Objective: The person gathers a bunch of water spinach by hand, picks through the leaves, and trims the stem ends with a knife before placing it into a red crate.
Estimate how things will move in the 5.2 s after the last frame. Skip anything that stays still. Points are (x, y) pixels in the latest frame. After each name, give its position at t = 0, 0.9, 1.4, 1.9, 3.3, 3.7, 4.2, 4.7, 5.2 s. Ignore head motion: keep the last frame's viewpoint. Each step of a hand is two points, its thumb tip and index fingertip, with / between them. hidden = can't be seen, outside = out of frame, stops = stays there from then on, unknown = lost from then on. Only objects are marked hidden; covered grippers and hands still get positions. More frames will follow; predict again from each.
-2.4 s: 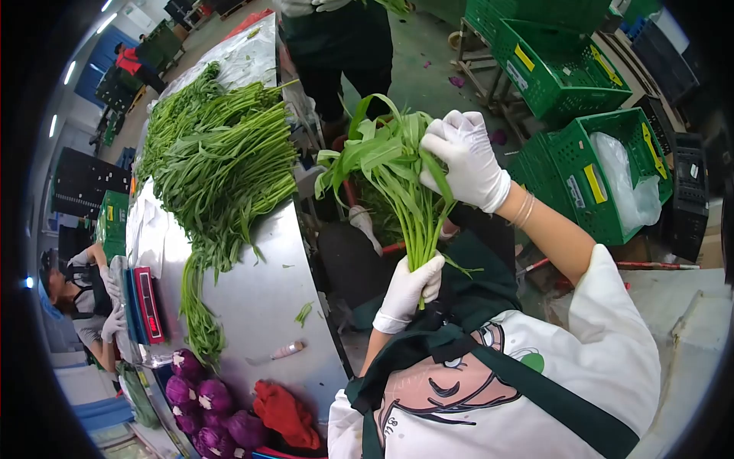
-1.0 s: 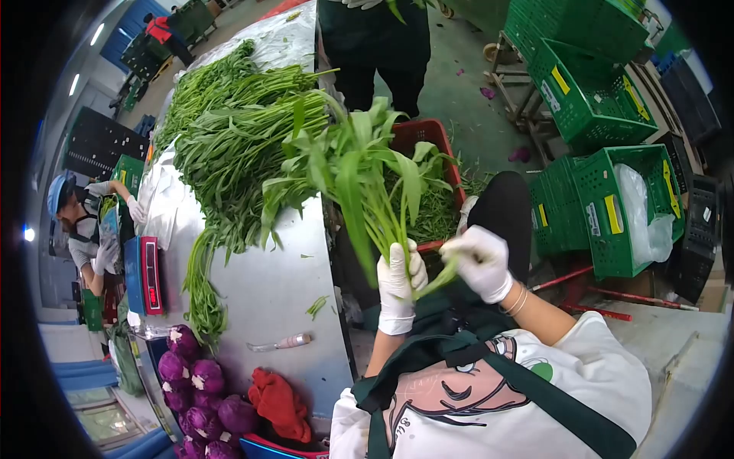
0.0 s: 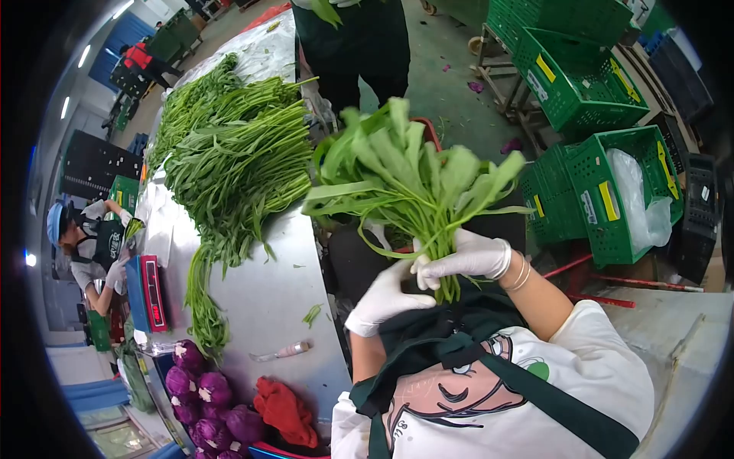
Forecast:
small bunch of water spinach: (415, 195) (410, 189) (404, 205) (383, 199) (382, 201) (370, 204) (370, 198) (370, 198) (375, 194)
left hand: (432, 305)/(427, 263) (431, 286)/(421, 262) (439, 271)/(440, 266) (440, 266)/(432, 258) (441, 261)/(426, 245) (425, 256)/(421, 253) (427, 254)/(408, 240) (427, 256)/(413, 244) (434, 253)/(423, 247)
right hand: (424, 276)/(418, 265) (403, 263)/(397, 251) (438, 283)/(456, 260) (407, 242)/(411, 231) (419, 244)/(423, 232) (432, 288)/(435, 280) (408, 232)/(407, 218) (410, 237)/(409, 229) (418, 210)/(422, 203)

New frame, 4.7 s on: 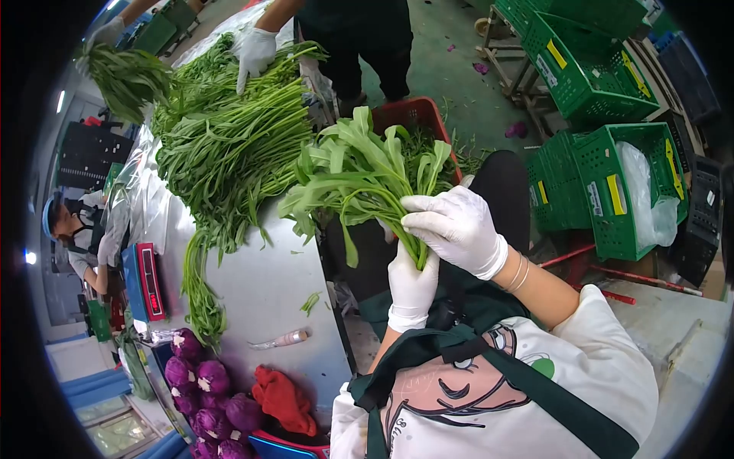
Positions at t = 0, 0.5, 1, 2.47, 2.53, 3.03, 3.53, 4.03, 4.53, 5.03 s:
small bunch of water spinach: (373, 184) (378, 180) (383, 185) (500, 172) (501, 171) (492, 171) (442, 168) (147, 278) (184, 303) (188, 294)
left hand: (432, 246)/(417, 233) (440, 244)/(428, 236) (443, 240)/(432, 232) (294, 291)/(303, 247) (307, 289)/(307, 254) (345, 281)/(334, 269) (334, 290)/(327, 284) (329, 292)/(319, 289) (334, 292)/(321, 285) (335, 284)/(328, 280)
right hand: (416, 229)/(415, 220) (425, 200)/(430, 192) (413, 246)/(409, 207) (494, 211)/(501, 232) (493, 212)/(500, 232) (499, 214)/(498, 230) (448, 204)/(435, 199) (153, 281)/(147, 272) (191, 290)/(176, 289) (277, 139)/(252, 88)

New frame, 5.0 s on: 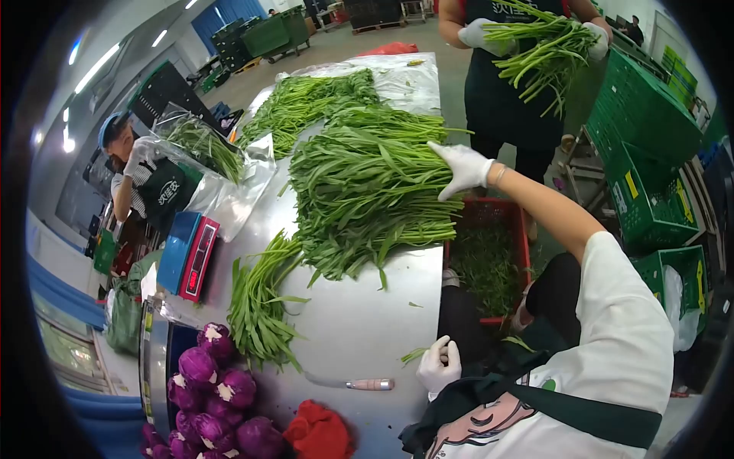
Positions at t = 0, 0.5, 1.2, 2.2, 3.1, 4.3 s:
thick bunch of water spinach: hidden (400, 178) (389, 196) (399, 183) (416, 164) (613, 251)
left hand: (449, 343)/(444, 337) (410, 213)/(425, 209) (388, 199)/(413, 194) (386, 191)/(396, 190) (428, 199)/(417, 193) (597, 270)/(642, 243)
right hand: (442, 196)/(433, 139) (444, 192)/(442, 163) (421, 247)/(426, 207) (420, 214)/(434, 204) (431, 184)/(422, 194) (620, 271)/(612, 277)

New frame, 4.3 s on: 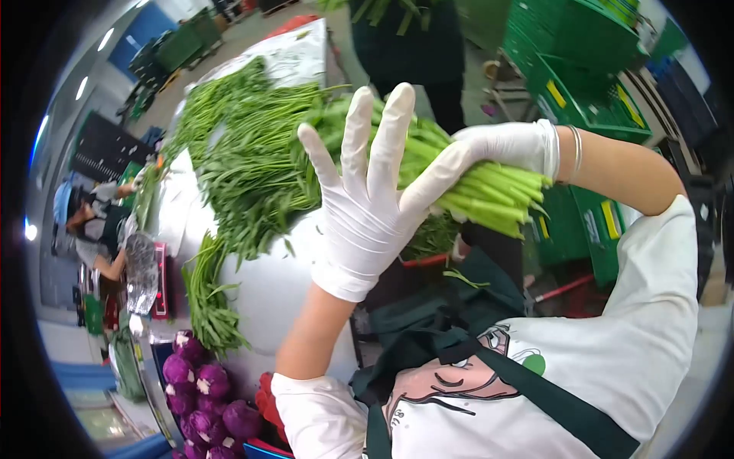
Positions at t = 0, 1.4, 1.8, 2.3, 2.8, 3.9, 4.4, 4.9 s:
thick bunch of water spinach: (419, 161) (423, 284) (406, 296) (375, 283) (418, 269) (448, 234) (445, 229) (442, 232)
curved knife with wooden handle: (286, 349) (286, 349) (286, 349) (282, 351) (445, 165) (451, 161) (432, 167) (448, 163)
left hand: (423, 188)/(455, 140) (415, 227)/(410, 201) (399, 253)/(398, 228) (366, 256)/(368, 240) (428, 222)/(426, 210) (458, 193)/(453, 187) (421, 209)/(436, 189) (408, 213)/(423, 193)
right hand: (433, 183)/(435, 192) (391, 218)/(388, 196) (344, 234)/(341, 210) (299, 361)/(290, 346) (478, 200)/(470, 182) (477, 171)/(475, 164) (464, 178)/(461, 165) (469, 177)/(466, 167)

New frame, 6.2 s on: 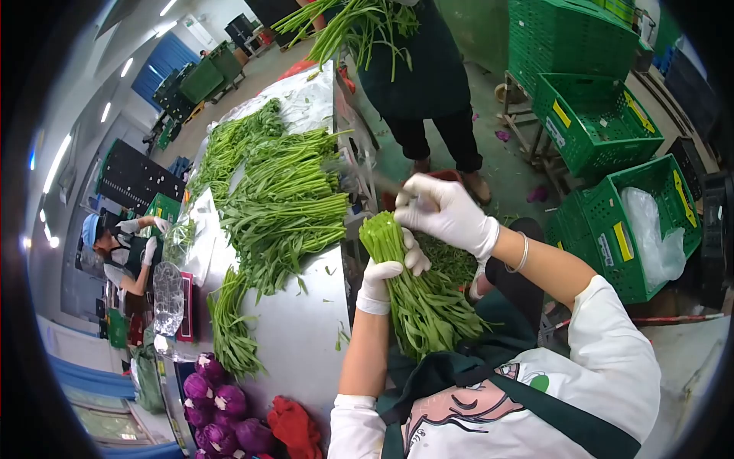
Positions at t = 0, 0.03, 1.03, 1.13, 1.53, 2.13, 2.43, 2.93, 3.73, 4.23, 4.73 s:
thick bunch of water spinach: (413, 289) (412, 288) (403, 290) (410, 290) (413, 292) (417, 300) (406, 300) (410, 305) (416, 280) (448, 243) (457, 251)
curved knife with wooden handle: (388, 186) (391, 172) (447, 177) (425, 199) (440, 203) (405, 227) (435, 172) (399, 231) (299, 381) (303, 369) (303, 369)
left hand: (394, 269)/(408, 239) (394, 268)/(406, 238) (397, 258)/(398, 238) (409, 260)/(407, 239) (418, 256)/(413, 244) (416, 274)/(410, 247) (404, 277)/(398, 248) (414, 270)/(406, 254) (412, 253)/(402, 243) (497, 303)/(506, 297) (479, 308)/(500, 294)
right hand: (401, 218)/(408, 200) (405, 214)/(411, 199) (465, 193)/(466, 188) (447, 203)/(448, 197) (457, 200)/(458, 194) (437, 221)/(431, 215) (444, 195)/(449, 189) (425, 217)/(428, 213) (316, 391)/(303, 382) (493, 251)/(464, 281) (473, 272)/(456, 278)

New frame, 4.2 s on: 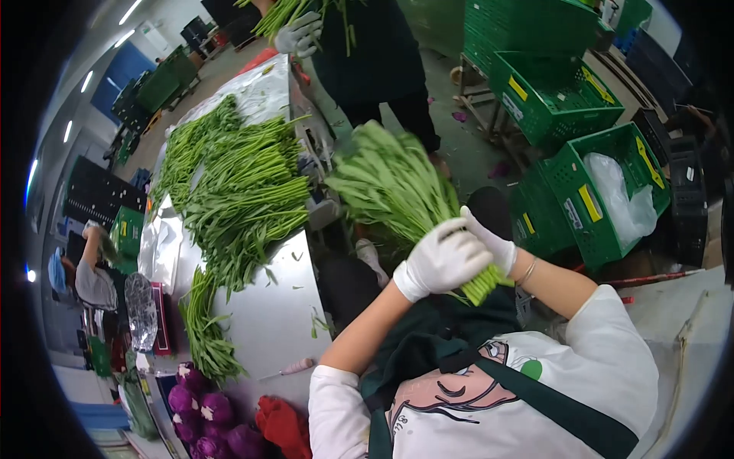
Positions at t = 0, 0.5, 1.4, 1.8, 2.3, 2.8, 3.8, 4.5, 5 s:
thick bunch of water spinach: (413, 207) (423, 216) (408, 203) (410, 209) (392, 217) (407, 214) (400, 228) (423, 225) (433, 219)
left hand: (471, 261)/(480, 253) (453, 271)/(473, 253) (433, 258)/(434, 254) (430, 248)/(427, 240) (416, 263)/(417, 260) (427, 282)/(434, 272) (378, 232)/(395, 221) (433, 229)/(429, 214) (448, 240)/(438, 217)
right hand: (460, 211)/(434, 245) (442, 234)/(425, 243) (410, 238)/(406, 241) (408, 229)/(405, 231) (445, 214)/(444, 202) (418, 210)/(401, 215) (386, 237)/(409, 171) (425, 207)/(430, 162) (427, 212)/(429, 162)

